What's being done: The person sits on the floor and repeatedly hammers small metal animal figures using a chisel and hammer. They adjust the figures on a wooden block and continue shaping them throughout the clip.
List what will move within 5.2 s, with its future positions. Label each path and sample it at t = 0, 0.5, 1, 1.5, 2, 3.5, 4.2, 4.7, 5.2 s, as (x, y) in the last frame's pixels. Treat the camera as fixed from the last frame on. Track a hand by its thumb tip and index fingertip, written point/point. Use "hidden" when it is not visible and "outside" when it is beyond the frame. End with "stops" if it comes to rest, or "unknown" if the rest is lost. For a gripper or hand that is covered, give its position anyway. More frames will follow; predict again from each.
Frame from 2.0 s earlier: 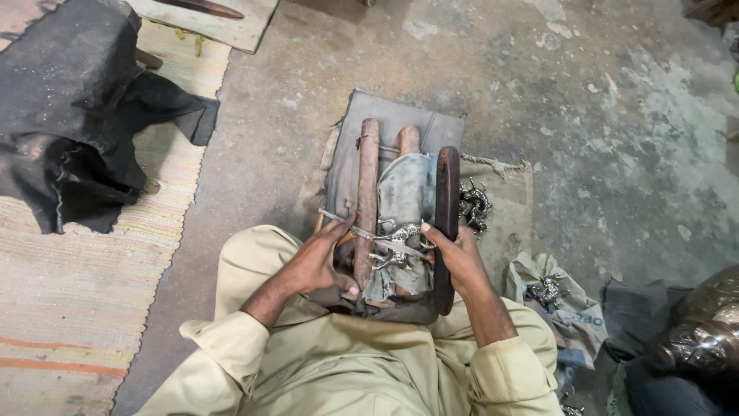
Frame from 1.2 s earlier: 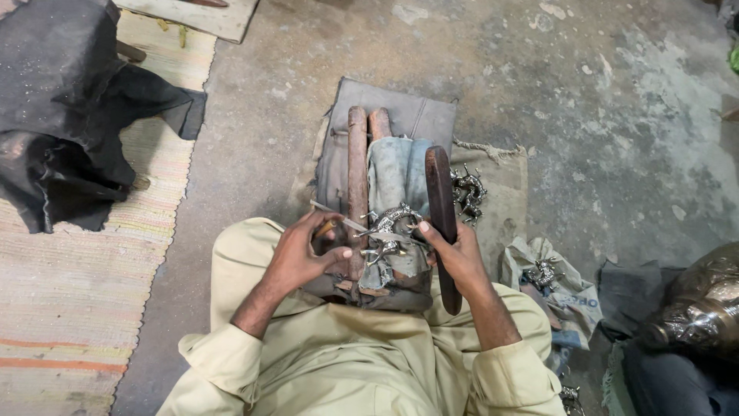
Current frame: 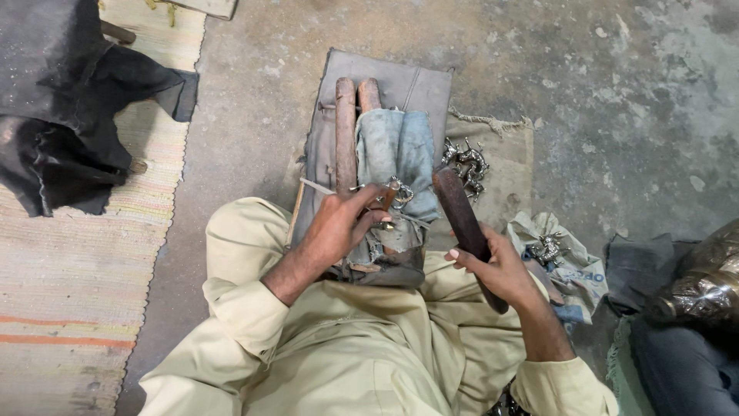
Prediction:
dark wooden mallet stick: (471, 239) (499, 214) (495, 205) (490, 204) (480, 207) (493, 201) (499, 205) (524, 180) (515, 185)
small brown chisel: (387, 200) (390, 206) (385, 204) (383, 204) (382, 210) (357, 189) (389, 196) (391, 202) (392, 203)
left hand: (386, 216)/(384, 191) (387, 220)/(389, 203) (383, 217)/(387, 198) (384, 217)/(383, 199) (367, 222)/(380, 203) (364, 206)/(360, 186) (392, 214)/(384, 194) (390, 217)/(387, 199) (389, 219)/(390, 196)
right hand: (454, 250)/(454, 233) (497, 220)/(491, 188) (499, 216)/(495, 184) (504, 215)/(497, 185) (499, 215)/(486, 190) (495, 223)/(493, 196) (471, 225)/(483, 201) (496, 204)/(491, 171) (500, 207)/(497, 181)

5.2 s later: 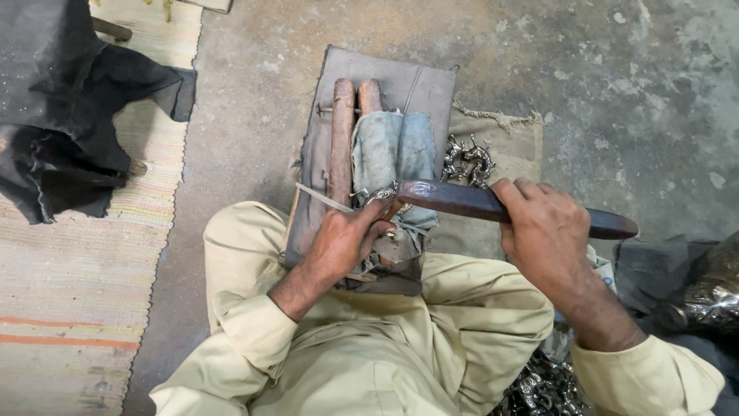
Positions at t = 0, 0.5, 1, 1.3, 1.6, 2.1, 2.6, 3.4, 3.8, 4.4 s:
dark wooden mallet stick: (516, 208) (507, 212) (494, 219) (483, 221) (504, 231) (410, 343) stops
small brown chisel: (391, 209) (390, 215) (385, 231) (388, 230) (326, 201) (292, 175) (263, 153) (340, 235) (344, 248) (330, 233)
silver metal deer figurine: (382, 194) (382, 194) (382, 194) (382, 194) (382, 194) (382, 194) (385, 200) (359, 205) stops
thin grey strap: (330, 202) (330, 202) (330, 202) (330, 202) (330, 202) (348, 206) (315, 189) (364, 234) (368, 242) (354, 232)
left hand: (388, 226)/(389, 203) (376, 233)/(390, 206) (374, 234)/(385, 216) (372, 236)/(385, 219) (334, 206)/(331, 196) (334, 192)/(332, 169) (275, 148)/(272, 137) (356, 223)/(347, 225) (350, 251)/(347, 231) (341, 238)/(326, 206)
right hand: (504, 216)/(501, 190) (506, 220)/(498, 193) (505, 229)/(492, 202) (502, 222)/(494, 198) (506, 245)/(516, 227) (449, 289)/(453, 275) (373, 243)/(398, 212) (382, 248)/(403, 243) (384, 251)/(387, 228) (381, 242)/(393, 217)

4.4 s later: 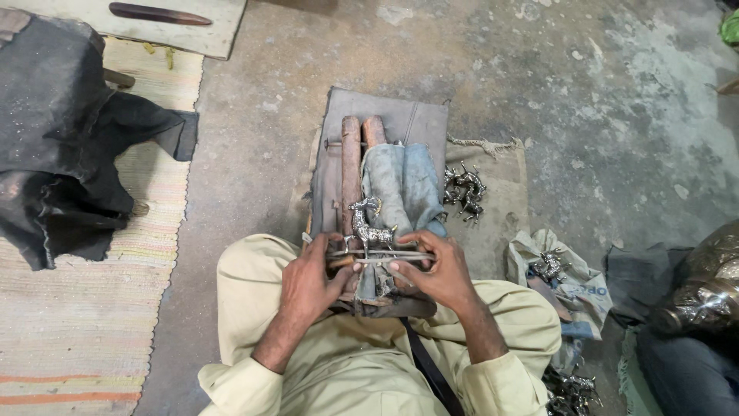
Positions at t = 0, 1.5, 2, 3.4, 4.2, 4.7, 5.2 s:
small brown chisel: (341, 262) (343, 272) (331, 258) (329, 251) hidden hidden hidden
thin grey strap: (375, 258) (378, 264) (370, 259) (369, 248) (362, 249) stops
left hand: (352, 267)/(335, 237) (347, 282)/(350, 260) (332, 264)/(338, 249) (349, 259)/(339, 246) (327, 218)/(326, 214) (327, 214)/(326, 205) (322, 213)/(321, 198)
right hand: (391, 268)/(400, 243) (393, 271)/(400, 251) (395, 273)/(406, 265) (399, 261)/(407, 253) (400, 255)/(412, 244) stops

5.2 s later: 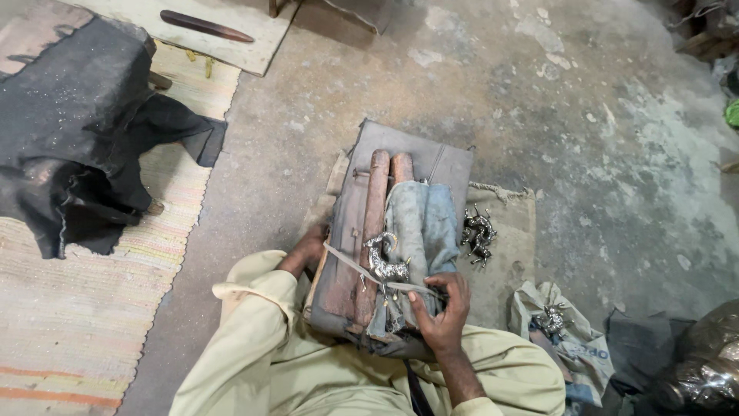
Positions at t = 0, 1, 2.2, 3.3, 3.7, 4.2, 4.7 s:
dark wooden mallet stick: (418, 393) (416, 389) (457, 213) (435, 201) (423, 189) (437, 212) (437, 216)
small brown chisel: hidden (321, 246) (379, 242) (375, 250) (367, 247) (366, 251) (369, 254)
thin grey strap: (378, 281) (395, 285) stops
left hand: (334, 238)/(335, 223) (334, 255)/(332, 244) (374, 258)/(375, 231) (376, 265)/(372, 245) (374, 263)/(370, 247) stops
right hand: (413, 292)/(429, 282) (404, 387)/(415, 367) (479, 224)/(462, 201) (465, 203)/(450, 181) (448, 200)/(462, 173) (461, 214)/(439, 193) (461, 217)/(447, 198)

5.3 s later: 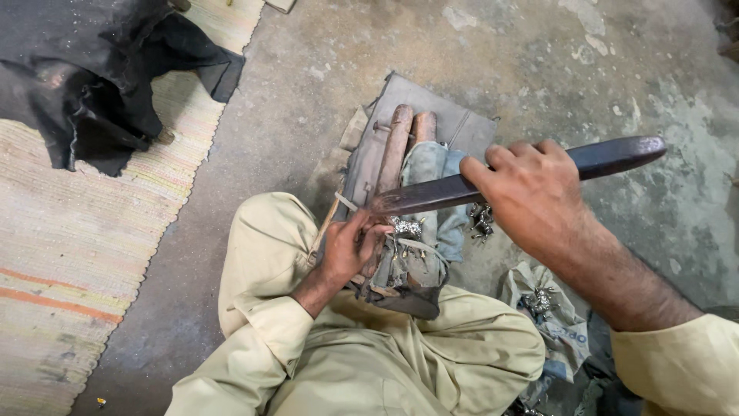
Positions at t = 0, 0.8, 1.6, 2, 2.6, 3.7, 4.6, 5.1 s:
dark wooden mallet stick: (520, 176) (515, 191) (500, 193) (521, 199) (508, 216) (532, 219) (521, 210) (519, 192)
small brown chisel: (379, 220) (376, 221) (386, 224) (383, 223) (392, 222) (383, 216) (395, 213) (395, 209)
left hand: (375, 224)/(380, 211) (377, 225)/(376, 209) (380, 228)/(386, 217) (390, 230)/(387, 212) (392, 232)/(390, 217) (386, 227)/(384, 213) (390, 224)/(395, 208) (389, 220)/(393, 202)
right hand: (492, 185)/(479, 166) (500, 191)/(487, 173) (497, 205)/(487, 180) (505, 199)/(493, 183) (494, 229)/(500, 198) (515, 229)/(504, 203) (508, 219)/(507, 189) (512, 210)/(509, 180)

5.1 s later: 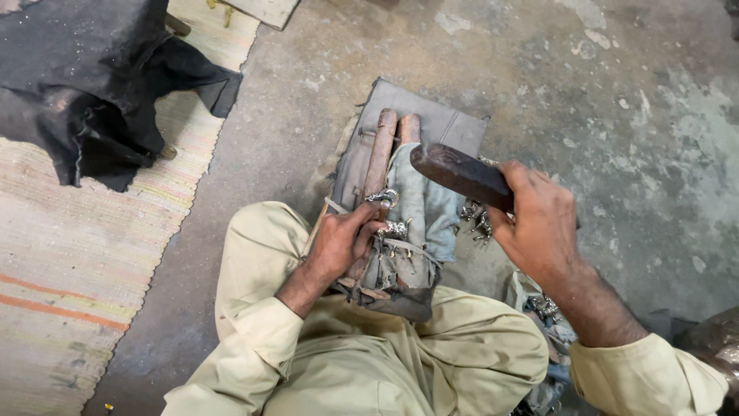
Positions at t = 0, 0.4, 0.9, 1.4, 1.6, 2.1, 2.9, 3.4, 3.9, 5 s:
dark wooden mallet stick: (499, 188) (513, 194) (503, 189) (482, 181) (471, 153) (464, 157) (497, 230) (509, 219) (513, 230) (522, 232)
small brown chisel: (382, 211) (381, 210) (381, 205) (372, 196) (372, 197) (375, 204) (401, 224) (398, 227) (396, 230) (392, 230)
left hand: (377, 223)/(379, 204) (374, 220)/(379, 201) (373, 219)/(378, 198) (374, 214)/(372, 194) (374, 214)/(373, 191) (370, 217)/(373, 196) (408, 235)/(402, 221) (395, 238)/(394, 223) (390, 240)/(390, 231) (398, 235)/(388, 224)
right hand: (494, 207)/(489, 177) (494, 202)/(485, 173) (489, 200)/(479, 167) (472, 195)/(469, 164) (465, 174)/(463, 147) (469, 177)/(455, 149) (480, 242)/(486, 217) (507, 233)/(516, 203) (505, 234)/(494, 213) (505, 234)/(494, 211)

